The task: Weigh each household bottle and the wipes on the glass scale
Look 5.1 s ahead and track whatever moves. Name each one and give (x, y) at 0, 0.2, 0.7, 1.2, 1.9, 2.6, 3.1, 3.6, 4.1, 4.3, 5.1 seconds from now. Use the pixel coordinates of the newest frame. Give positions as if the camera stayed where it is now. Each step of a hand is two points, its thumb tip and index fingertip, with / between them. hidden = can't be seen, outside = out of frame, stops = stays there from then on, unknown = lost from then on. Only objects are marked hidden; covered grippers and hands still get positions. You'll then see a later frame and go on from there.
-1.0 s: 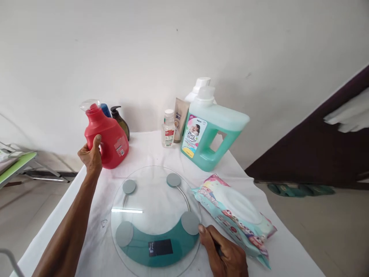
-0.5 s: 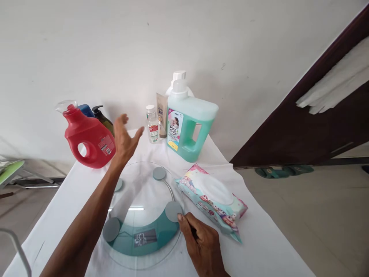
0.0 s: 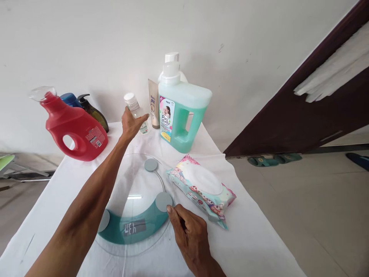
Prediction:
small clear bottle with white cap: (136, 112) (114, 117) (116, 175) (117, 178) (117, 178) (113, 167) (111, 113) (110, 112) (107, 118) stops
pack of wet wipes: (201, 187) (201, 187) (201, 187) (201, 187) (201, 187) (201, 187) (201, 187) (201, 187) (201, 187) (207, 190) (129, 190)
left hand: (147, 115)/(137, 109) (132, 123)/(120, 117) (133, 183)/(116, 177) (76, 198)/(90, 179) (72, 191)/(86, 189) (128, 175)/(114, 160) (122, 119)/(110, 115) (122, 116)/(108, 110) (189, 202)/(211, 168) (191, 196)/(206, 174) (134, 204)/(121, 180)
right hand: (171, 208)/(180, 230) (168, 207)/(179, 230) (165, 209)/(173, 227) (165, 209)/(173, 226) (165, 208)/(172, 226) (167, 208)/(177, 226) unknown

